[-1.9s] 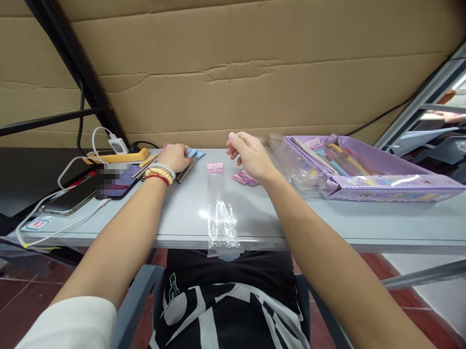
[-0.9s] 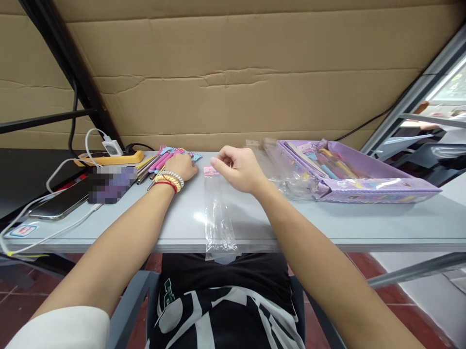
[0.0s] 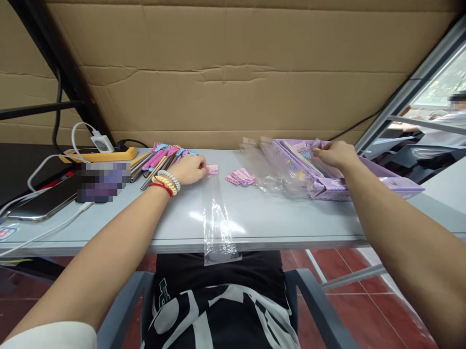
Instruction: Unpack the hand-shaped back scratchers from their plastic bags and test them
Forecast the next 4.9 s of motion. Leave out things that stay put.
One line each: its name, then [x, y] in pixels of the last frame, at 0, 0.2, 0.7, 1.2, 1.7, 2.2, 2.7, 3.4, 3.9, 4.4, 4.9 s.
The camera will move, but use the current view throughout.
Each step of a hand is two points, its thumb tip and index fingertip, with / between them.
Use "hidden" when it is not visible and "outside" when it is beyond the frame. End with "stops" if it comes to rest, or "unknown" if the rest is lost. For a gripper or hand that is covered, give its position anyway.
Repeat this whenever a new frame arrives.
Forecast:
empty clear plastic bag: [218, 217] [218, 217] [218, 242] [238, 247] [208, 248] [206, 246] [214, 243] [212, 240] [219, 241] [207, 243] [199, 248]
small pink label card: [213, 169] [213, 169] [219, 172] [225, 177] [228, 179] [229, 177] [230, 175] [232, 174] [233, 176] [245, 160] [247, 172]
left hand: [206, 169]/[204, 172] [204, 165]/[205, 160] [212, 169]/[218, 163] [225, 167]/[224, 162] [226, 174]/[229, 165] [223, 178]/[229, 163] [224, 175]/[228, 161] [226, 172]/[230, 159] [226, 175]/[228, 167] [217, 180]/[223, 175] [221, 184]/[223, 178]
right hand: [313, 153]/[323, 155] [310, 140]/[315, 141] [229, 172]/[226, 171] [228, 178]/[225, 173] [235, 172]/[230, 164] [238, 170]/[232, 176] [236, 171]/[233, 173] [234, 170]/[233, 173] [236, 170]/[237, 175] [246, 157]/[250, 161] [249, 162]/[247, 162]

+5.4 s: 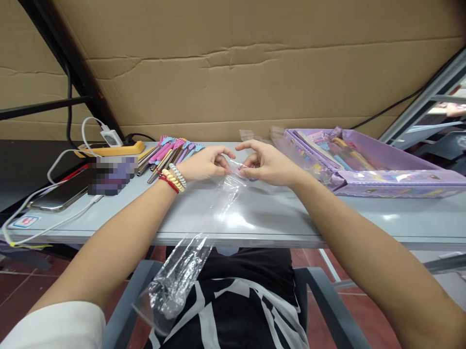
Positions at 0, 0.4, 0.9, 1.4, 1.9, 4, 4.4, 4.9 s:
empty clear plastic bag: [200, 238] [224, 241] [226, 163] [228, 134] [282, 162] hidden hidden hidden
clear plastic bag with pink header: hidden hidden hidden hidden hidden hidden [294, 73] [221, 142]
blue hand-shaped telescopic back scratcher: hidden hidden hidden hidden hidden hidden [296, 82] [223, 144]
light blue handle sleeve: hidden hidden hidden hidden hidden hidden [299, 117] [235, 159]
left hand: [227, 175]/[234, 162] [229, 165]/[226, 168] [189, 135]/[188, 134] [168, 115]/[167, 121] [190, 126]/[185, 128] [218, 163]/[217, 162] [226, 157]/[221, 162] [233, 143]/[228, 160]
right hand: [240, 174]/[235, 153] [239, 167]/[239, 139] [228, 192]/[232, 144] [255, 164]/[243, 146] [284, 159]/[286, 156] unknown

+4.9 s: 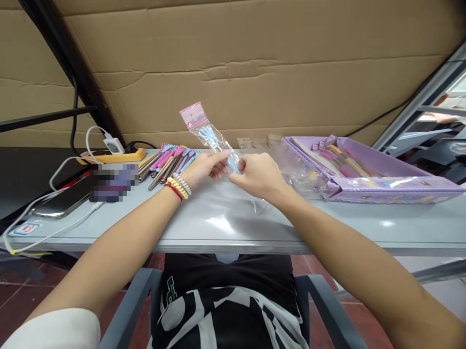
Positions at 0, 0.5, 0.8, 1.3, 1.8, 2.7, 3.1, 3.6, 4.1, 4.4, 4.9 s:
clear plastic bag with pink header: [221, 150] [214, 153] [209, 149] [197, 141] [196, 139] [203, 136] [211, 133] [203, 124] [221, 196] [232, 203] [232, 203]
blue hand-shaped telescopic back scratcher: [222, 152] [217, 158] [214, 154] [200, 141] [201, 141] [210, 135] [222, 131] [289, 109] [304, 98] [273, 114] [211, 141]
light blue handle sleeve: [234, 166] [229, 173] [228, 169] [218, 149] [219, 148] [228, 139] [240, 133] [314, 107] [327, 105] [293, 117] [232, 143]
left hand: [232, 151]/[227, 167] [227, 153]/[219, 160] [221, 147]/[214, 153] [202, 129]/[195, 143] [203, 124]/[196, 142] [187, 114]/[196, 134] [164, 117]/[172, 132] [152, 129]/[156, 133] [200, 147]/[195, 152] [201, 139]/[197, 140] [214, 128]/[223, 138]
right hand: [236, 175]/[243, 177] [233, 166]/[239, 163] [242, 158]/[243, 162] [251, 163]/[246, 164] [240, 158]/[237, 158] [249, 144]/[247, 149] [258, 134]/[258, 141] [341, 106]/[339, 109] [352, 113]/[350, 111] [316, 119]/[317, 120] [249, 145]/[255, 147]

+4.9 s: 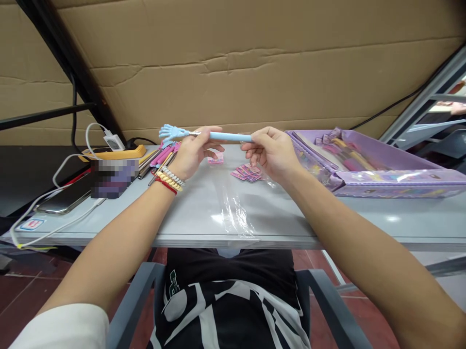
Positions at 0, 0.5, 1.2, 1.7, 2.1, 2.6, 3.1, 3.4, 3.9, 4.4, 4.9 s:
blue hand-shaped telescopic back scratcher: [210, 136] [201, 144] [223, 167] [225, 160] [227, 156] [232, 155] [239, 151] [245, 147] [282, 124] [281, 128] [303, 137]
light blue handle sleeve: [232, 138] [194, 168] [202, 181] hidden hidden hidden [220, 162] [222, 159] [219, 155] [220, 158] [222, 160]
left hand: [212, 122]/[222, 132] [205, 114]/[211, 149] [238, 158]/[232, 178] [239, 155]/[226, 169] [232, 155]/[233, 160] [236, 157]/[236, 162] [237, 158]/[234, 161] [239, 155]/[235, 160] [234, 152]/[227, 161] [235, 156]/[229, 163] [239, 157]/[231, 164]
right hand: [248, 139]/[255, 141] [234, 148]/[241, 153] [240, 142]/[244, 149] [238, 140]/[245, 152] [238, 143]/[242, 150] [234, 146]/[237, 156] [232, 150]/[238, 156] [238, 142]/[246, 147] [292, 104]/[302, 114] [245, 136]/[250, 143] [258, 121]/[241, 158]

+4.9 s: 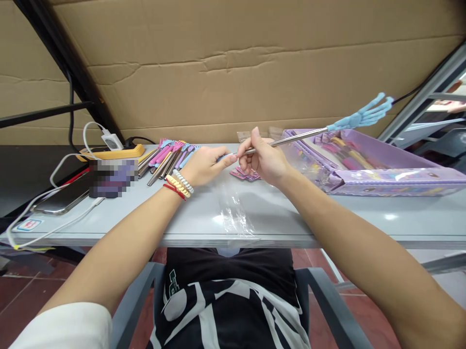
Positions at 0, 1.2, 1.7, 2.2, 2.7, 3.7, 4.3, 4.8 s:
blue hand-shaped telescopic back scratcher: [302, 136] [317, 118] [313, 116] [322, 116] [301, 100] [326, 111] [309, 98] [319, 107]
light blue handle sleeve: [221, 159] hidden hidden hidden [237, 170] hidden [234, 167] [240, 168]
left hand: [238, 156]/[230, 163] [255, 160]/[244, 176] [261, 167]/[246, 174] [265, 170]/[247, 176] [252, 151]/[241, 169] [265, 162]/[237, 178] [251, 149]/[238, 169] [267, 164]/[240, 179]
right hand: [257, 119]/[240, 157] [266, 123]/[275, 153] [252, 140]/[278, 153] [255, 145]/[280, 153] [258, 136]/[270, 140] [254, 141]/[281, 149] [251, 145]/[270, 144] [247, 144]/[277, 151]

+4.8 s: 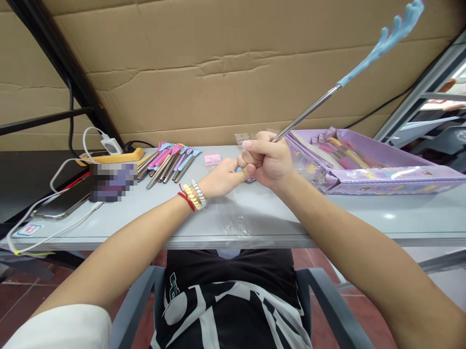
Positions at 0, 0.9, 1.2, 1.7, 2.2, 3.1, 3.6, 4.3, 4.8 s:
blue hand-shaped telescopic back scratcher: [312, 110] [323, 106] [324, 109] [326, 102] [324, 106] [343, 105] [343, 112] [366, 111] [351, 101]
light blue handle sleeve: [237, 170] hidden hidden hidden hidden [223, 181] [219, 170] [197, 171] [153, 138]
left hand: [263, 166]/[238, 180] [262, 161]/[241, 179] [260, 159]/[245, 184] [257, 155]/[238, 176] [258, 161]/[241, 181] [248, 163]/[241, 184] [235, 161]/[231, 173] [214, 165]/[217, 171] [162, 129]/[161, 126]
right hand: [243, 146]/[273, 152] [253, 143]/[280, 151] [254, 141]/[280, 150] [265, 137]/[281, 146] [251, 146]/[274, 152] [309, 105]/[305, 136] [322, 80]/[307, 135] [367, 86]/[346, 126] [326, 86]/[310, 134]

